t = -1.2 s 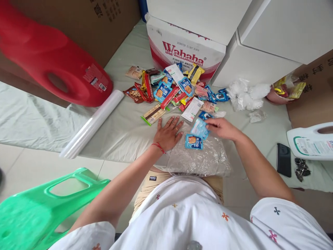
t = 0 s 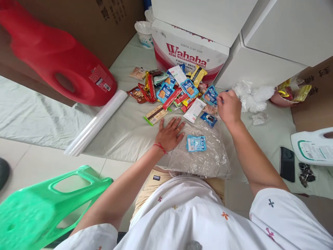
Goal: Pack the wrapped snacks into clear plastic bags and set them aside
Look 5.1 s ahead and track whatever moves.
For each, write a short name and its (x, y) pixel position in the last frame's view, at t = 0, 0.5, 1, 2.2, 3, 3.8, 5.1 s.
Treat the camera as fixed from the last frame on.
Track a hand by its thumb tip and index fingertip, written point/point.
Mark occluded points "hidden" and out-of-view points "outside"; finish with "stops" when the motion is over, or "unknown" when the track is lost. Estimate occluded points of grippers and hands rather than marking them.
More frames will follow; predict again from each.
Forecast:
blue biscuit packet: (210, 95) (198, 143) (199, 143) hidden hidden hidden hidden
blue biscuit packet: (189, 88) (189, 88) (189, 88) (194, 145) (199, 142) (197, 144) hidden
left hand: (184, 133)/(185, 123) (184, 133)/(185, 123) (184, 134)/(186, 123) (182, 122)/(178, 113) (198, 137)/(190, 139) (193, 145)/(190, 149) (212, 139)/(200, 131)
right hand: (217, 99)/(215, 101) (207, 146)/(207, 149) (194, 100)/(194, 98) (202, 152)/(196, 147) (201, 151)/(194, 146) (197, 151)/(195, 139) (201, 151)/(196, 144)

